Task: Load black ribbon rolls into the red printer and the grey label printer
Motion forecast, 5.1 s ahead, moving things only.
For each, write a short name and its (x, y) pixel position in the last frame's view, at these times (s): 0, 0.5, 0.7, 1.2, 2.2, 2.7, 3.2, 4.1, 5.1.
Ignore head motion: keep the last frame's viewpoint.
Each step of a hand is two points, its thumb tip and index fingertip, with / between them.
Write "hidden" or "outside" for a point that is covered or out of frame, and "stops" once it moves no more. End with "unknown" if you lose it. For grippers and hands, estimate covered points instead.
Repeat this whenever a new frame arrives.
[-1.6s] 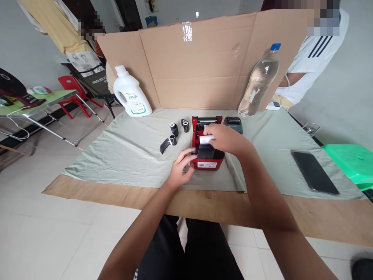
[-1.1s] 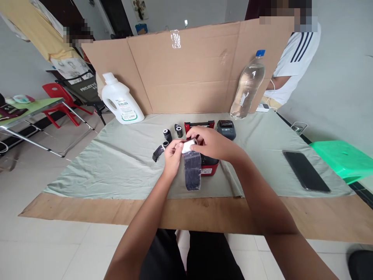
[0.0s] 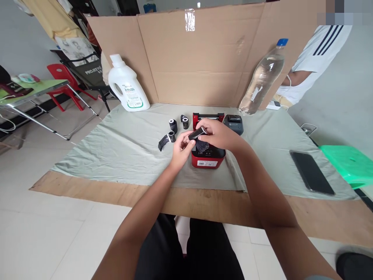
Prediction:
black ribbon roll: (196, 134) (195, 131) (194, 130) (192, 133) (193, 133) (183, 132) (179, 138) (186, 131) (185, 133)
left hand: (196, 139)/(194, 134) (194, 138)/(191, 131) (194, 138)/(188, 131) (199, 145)/(184, 128) (197, 142)/(190, 128) (186, 139)/(187, 131) (182, 137)/(179, 134) (183, 135)/(174, 125) (176, 121)/(174, 117)
right hand: (201, 137)/(197, 132) (198, 137)/(195, 131) (196, 135)/(195, 129) (194, 136)/(189, 128) (199, 135)/(198, 126) (188, 141)/(185, 131) (184, 148)/(178, 140) (190, 136)/(188, 127) (156, 204)/(149, 201)

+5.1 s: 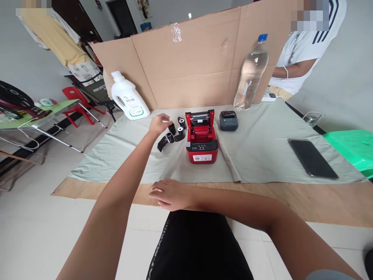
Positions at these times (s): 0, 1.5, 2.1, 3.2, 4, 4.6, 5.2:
black ribbon roll: (171, 128) (172, 120) (198, 128) (200, 133) (199, 139) hidden hidden
left hand: (172, 123)/(170, 120) (178, 120)/(173, 109) (199, 131)/(195, 126) (197, 164)/(203, 148) (201, 154)/(204, 153) (196, 152)/(202, 152) (191, 145)/(187, 132)
right hand: (158, 200)/(151, 198) (162, 182)/(164, 185) (204, 129)/(200, 128) (206, 132)/(204, 135) (203, 127)/(205, 134) (207, 116)/(208, 123) (208, 122)/(206, 129)

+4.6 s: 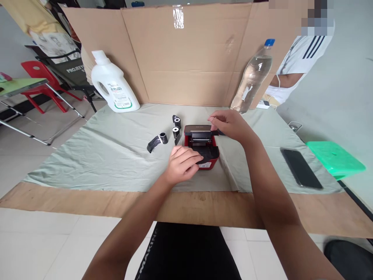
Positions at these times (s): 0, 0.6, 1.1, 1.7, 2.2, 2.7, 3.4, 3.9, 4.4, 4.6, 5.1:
red printer with black lid: (202, 147) (201, 148) (200, 148) (204, 115) stops
grey label printer: (228, 121) (228, 121) (228, 121) (228, 121) (223, 123) (225, 131) (210, 144) (209, 146) (206, 151) stops
left hand: (195, 159)/(202, 159) (189, 150)/(186, 134) unknown
right hand: (210, 120)/(210, 127) (210, 126)/(207, 133) (206, 154)/(212, 137) (201, 122)/(214, 103) (217, 117)/(229, 108) (217, 136)/(239, 125) (206, 152)/(220, 134) (203, 153)/(219, 137) (200, 157)/(215, 136) (199, 157)/(215, 135) (200, 161)/(212, 134)

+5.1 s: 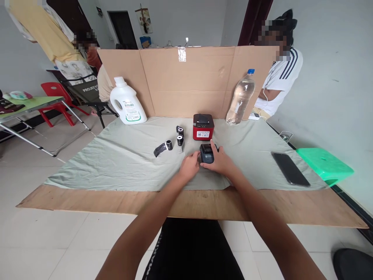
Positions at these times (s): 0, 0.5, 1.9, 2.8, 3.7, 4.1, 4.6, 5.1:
left hand: (195, 163)/(200, 153) (197, 165)/(200, 153) (194, 161)/(199, 151) (197, 160)/(198, 149) (197, 164)/(201, 155) (198, 163)/(201, 150) (197, 161)/(202, 148) (201, 155)/(203, 140)
right hand: (201, 164)/(211, 141) (200, 165)/(212, 140) (202, 164)/(214, 139) (201, 164)/(213, 140) (202, 165)/(213, 139) (202, 164)/(214, 139) (202, 163)/(215, 139) (219, 144)/(214, 148)

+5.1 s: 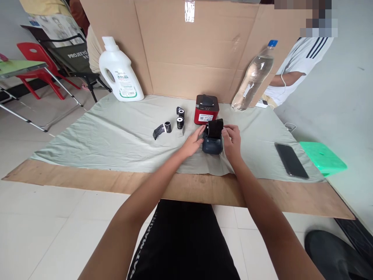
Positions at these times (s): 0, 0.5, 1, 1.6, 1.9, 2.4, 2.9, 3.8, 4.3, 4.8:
black ribbon roll: hidden (214, 135) (211, 135) (204, 125) (202, 124) (200, 123) (198, 124) (197, 127) stops
left hand: (202, 140)/(206, 124) (205, 137)/(210, 133) (204, 137)/(210, 132) (200, 127)/(199, 125) (200, 129)/(197, 122) (195, 125)/(195, 122) (198, 128)/(194, 122) (203, 135)/(194, 116) (203, 136)/(197, 120) (199, 133)/(197, 123)
right hand: (223, 129)/(217, 133) (222, 125)/(218, 132) (216, 137)/(213, 135) (202, 131)/(205, 124) (199, 127)/(200, 124) (197, 128)/(199, 122) (197, 126)/(199, 122) (199, 127)/(197, 125) (198, 127)/(198, 122) (196, 125)/(197, 123)

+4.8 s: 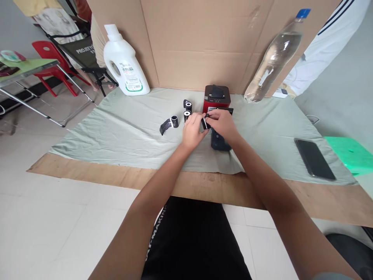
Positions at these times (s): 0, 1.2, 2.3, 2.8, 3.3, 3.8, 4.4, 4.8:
black ribbon roll: (187, 116) (188, 118) (214, 108) (255, 135) (237, 130) (237, 127) (229, 126) (223, 126)
black ribbon roll: (206, 123) (173, 111) stops
left hand: (207, 128)/(206, 117) (207, 131)/(208, 130) (203, 126)/(204, 126) (238, 181)/(250, 173) (230, 170)/(235, 163) (231, 178)/(236, 179) (226, 132)/(224, 130) (215, 133)/(218, 127)
right hand: (205, 119)/(205, 117) (177, 111)/(175, 101) (212, 106)/(214, 106) (255, 128)/(258, 137) (241, 127)/(242, 132) (244, 120)/(240, 130) (229, 128)/(227, 123) (225, 125)/(222, 126)

